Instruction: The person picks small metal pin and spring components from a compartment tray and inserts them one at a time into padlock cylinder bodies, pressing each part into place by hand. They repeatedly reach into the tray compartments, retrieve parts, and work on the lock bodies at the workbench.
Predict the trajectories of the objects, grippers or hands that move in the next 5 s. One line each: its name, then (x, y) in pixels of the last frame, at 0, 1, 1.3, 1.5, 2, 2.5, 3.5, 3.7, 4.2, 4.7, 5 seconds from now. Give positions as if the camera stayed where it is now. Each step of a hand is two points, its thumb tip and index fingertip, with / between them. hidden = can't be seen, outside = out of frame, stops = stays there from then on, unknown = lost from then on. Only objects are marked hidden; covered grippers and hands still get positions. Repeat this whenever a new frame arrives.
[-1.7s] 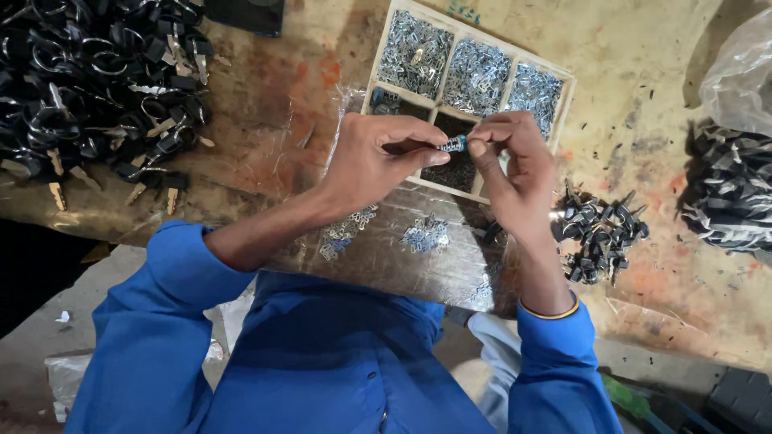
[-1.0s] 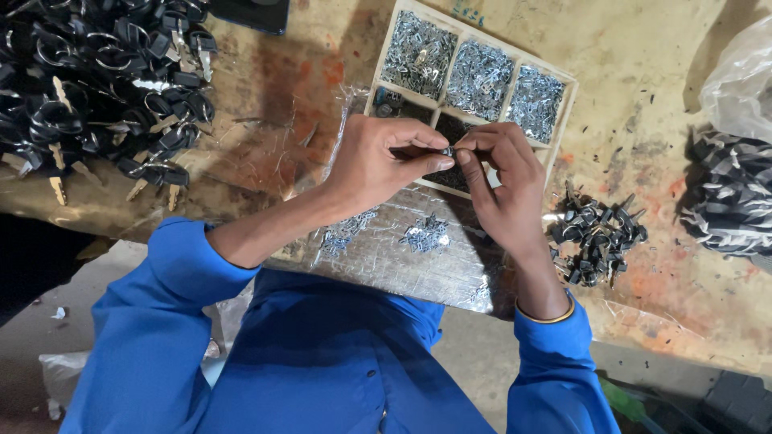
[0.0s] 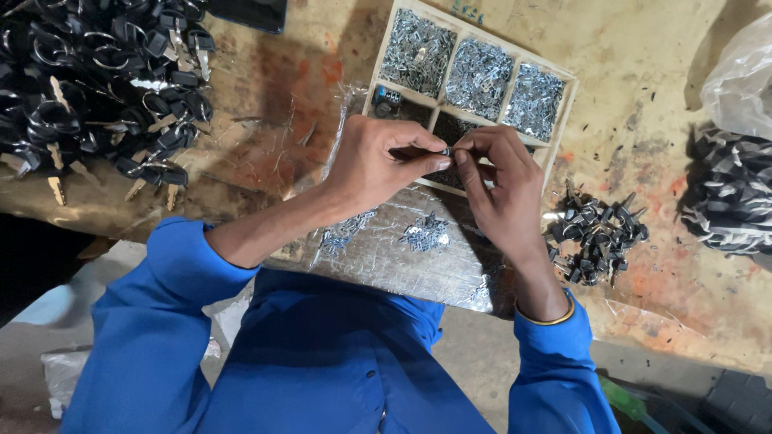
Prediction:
lock cylinder with blue end: (446, 152) (444, 154) (453, 151) (453, 149) (455, 153) (451, 155) (453, 147) (452, 142) (420, 197) (375, 287) (380, 278)
left hand: (445, 162)/(444, 144) (440, 161)/(443, 149) (437, 157)/(441, 143) (438, 156)/(442, 142) (439, 159)/(442, 147) (438, 161)/(442, 149) (441, 154)/(442, 142) (440, 153)/(439, 139) (405, 206)/(404, 190) (366, 299)/(367, 278) (371, 293)/(372, 275)
right hand: (460, 153)/(464, 147) (457, 158)/(459, 148) (460, 161)/(467, 148) (470, 145)/(477, 139) (472, 142)/(481, 134) (461, 149)/(457, 143) (541, 143)/(542, 135) (512, 234)/(517, 217) (478, 281)/(497, 269) (440, 308)/(446, 305) (426, 302)/(428, 294)

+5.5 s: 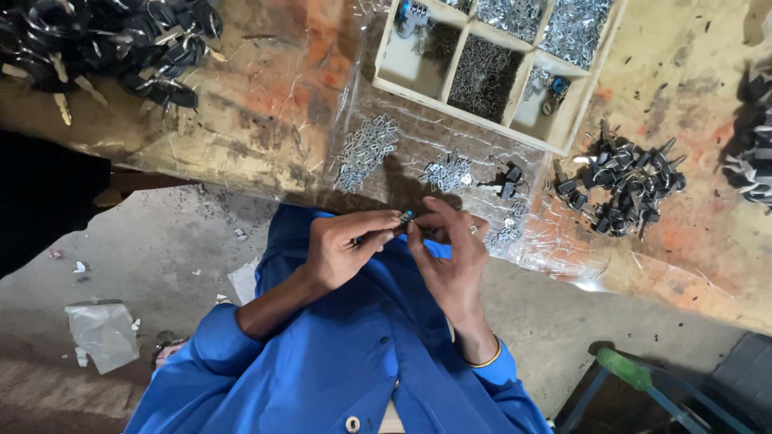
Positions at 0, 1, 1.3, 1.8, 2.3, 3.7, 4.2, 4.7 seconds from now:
lock cylinder with blue end: (404, 218) (401, 218) (404, 220) (387, 217) (402, 222) (432, 255) (413, 240) (409, 226)
left hand: (389, 235)/(393, 218) (391, 233)/(391, 217) (390, 235)/(393, 221) (378, 232)/(377, 216) (393, 237)/(391, 220) (418, 267)/(422, 255) (400, 253)/(400, 238) (401, 239)/(398, 223)
right hand: (412, 230)/(427, 204) (421, 235)/(422, 228) (410, 234)/(422, 228) (417, 246)/(409, 231) (420, 232)/(417, 215) (440, 269)/(454, 256) (482, 258)/(489, 257) (424, 246)/(419, 230)

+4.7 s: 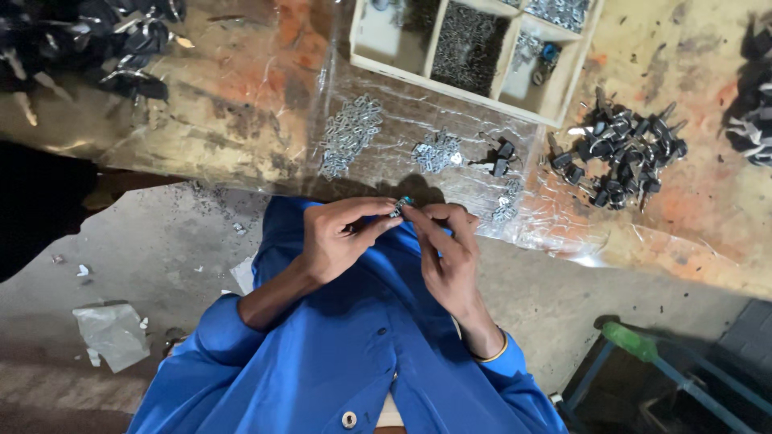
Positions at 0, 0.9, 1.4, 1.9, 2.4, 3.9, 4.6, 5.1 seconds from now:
lock cylinder with blue end: (401, 207) (370, 196) (343, 191) (368, 195) (368, 194) (374, 194) (385, 223) (394, 224)
left hand: (393, 222)/(389, 205) (359, 210)/(355, 197) (338, 208)/(330, 194) (362, 210)/(355, 193) (359, 209)/(356, 196) (370, 210)/(362, 193) (381, 234)/(381, 220) (390, 230)/(367, 228)
right hand: (417, 228)/(411, 211) (383, 209)/(387, 187) (381, 225)/(378, 215) (376, 208)/(379, 201) (376, 206)/(387, 191) (388, 204)/(388, 194) (388, 235)/(389, 214) (405, 234)/(405, 214)

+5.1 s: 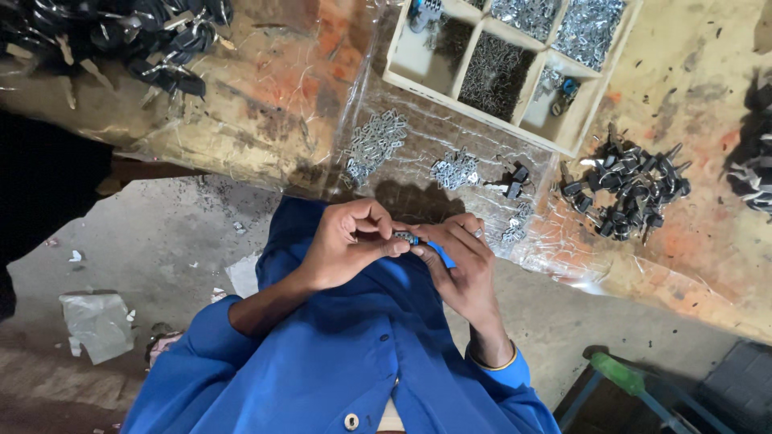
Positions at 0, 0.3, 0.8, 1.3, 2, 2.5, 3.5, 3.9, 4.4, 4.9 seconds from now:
lock cylinder with blue end: (427, 8) (427, 8) (427, 8) (427, 8) (427, 8) (427, 8) (485, 45) (498, 59) (502, 34) (504, 41)
black-headed keys on a ring: (514, 182) (514, 182) (491, 210) (469, 237) hidden hidden hidden hidden hidden hidden
left hand: (400, 243)/(378, 239) (402, 239)/(364, 236) (397, 232)/(354, 229) (402, 228)/(361, 227) (397, 313)/(385, 291) (410, 106)/(406, 89) (485, 59)/(480, 39) (482, 74)/(501, 54) (488, 56)/(499, 33) (487, 62)/(494, 36)
right hand: (415, 248)/(417, 229) (412, 248)/(417, 233) (491, 203)/(510, 177) (454, 241)/(463, 225) (620, 174)/(661, 153) (602, 190)/(628, 163) (520, 177)/(524, 163) (530, 125)/(535, 113) (515, 75)/(519, 58) (530, 50)/(538, 38)

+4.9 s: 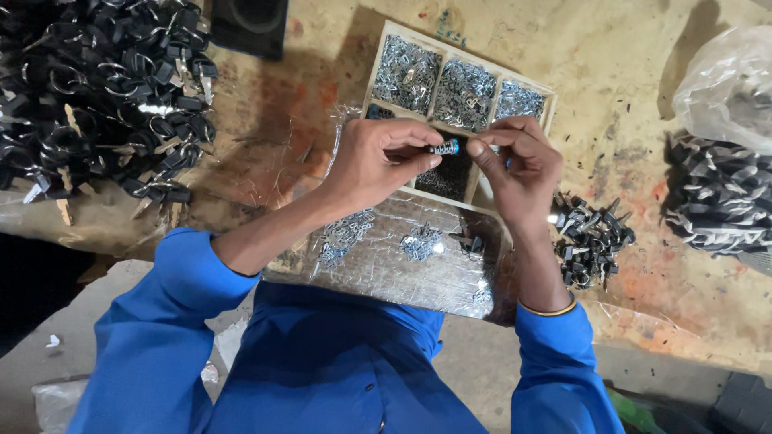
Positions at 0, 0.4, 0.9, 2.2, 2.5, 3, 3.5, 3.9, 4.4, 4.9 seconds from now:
lock cylinder with blue end: (444, 148) (441, 154) (439, 156) (439, 155) (445, 151) (444, 154) (439, 163) stops
left hand: (435, 159)/(439, 138) (435, 167)/(438, 145) (438, 168)/(437, 150) (434, 164)/(436, 146) (435, 163)/(438, 145) (434, 167)/(434, 149) (437, 173)/(434, 154) stops
right hand: (470, 146)/(476, 136) (460, 154)/(453, 145) (452, 160)/(451, 146) (456, 160)/(452, 142) (448, 166)/(456, 154) (463, 153)/(473, 144) (450, 163)/(448, 153) (467, 153)/(470, 143) (451, 160)/(449, 153) (461, 164)/(457, 152)

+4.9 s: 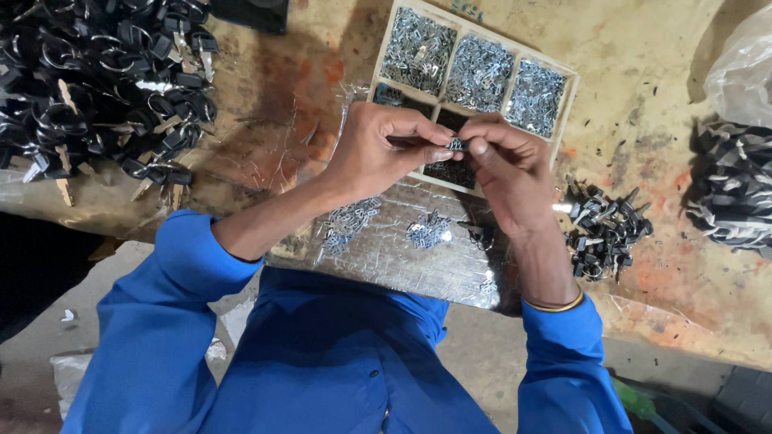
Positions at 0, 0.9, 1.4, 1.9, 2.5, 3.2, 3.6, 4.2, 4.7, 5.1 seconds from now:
lock cylinder with blue end: (455, 145) (452, 146) (457, 141) (456, 140) (454, 141) (448, 155) (383, 261) (393, 284) stops
left hand: (445, 153)/(447, 139) (443, 152)/(446, 140) (444, 149)/(446, 137) (444, 150)/(447, 136) (442, 150)/(444, 139) (431, 165)/(431, 152) (368, 272)/(364, 256) (384, 297)/(384, 281) stops
right hand: (473, 148)/(469, 136) (465, 147)/(459, 135) (464, 150)/(470, 134) (476, 135)/(480, 129) (477, 155)/(465, 122) (487, 257)/(490, 241) (426, 285)/(448, 265) (422, 301)/(423, 291) (409, 293)/(437, 278) (465, 288)/(467, 272)

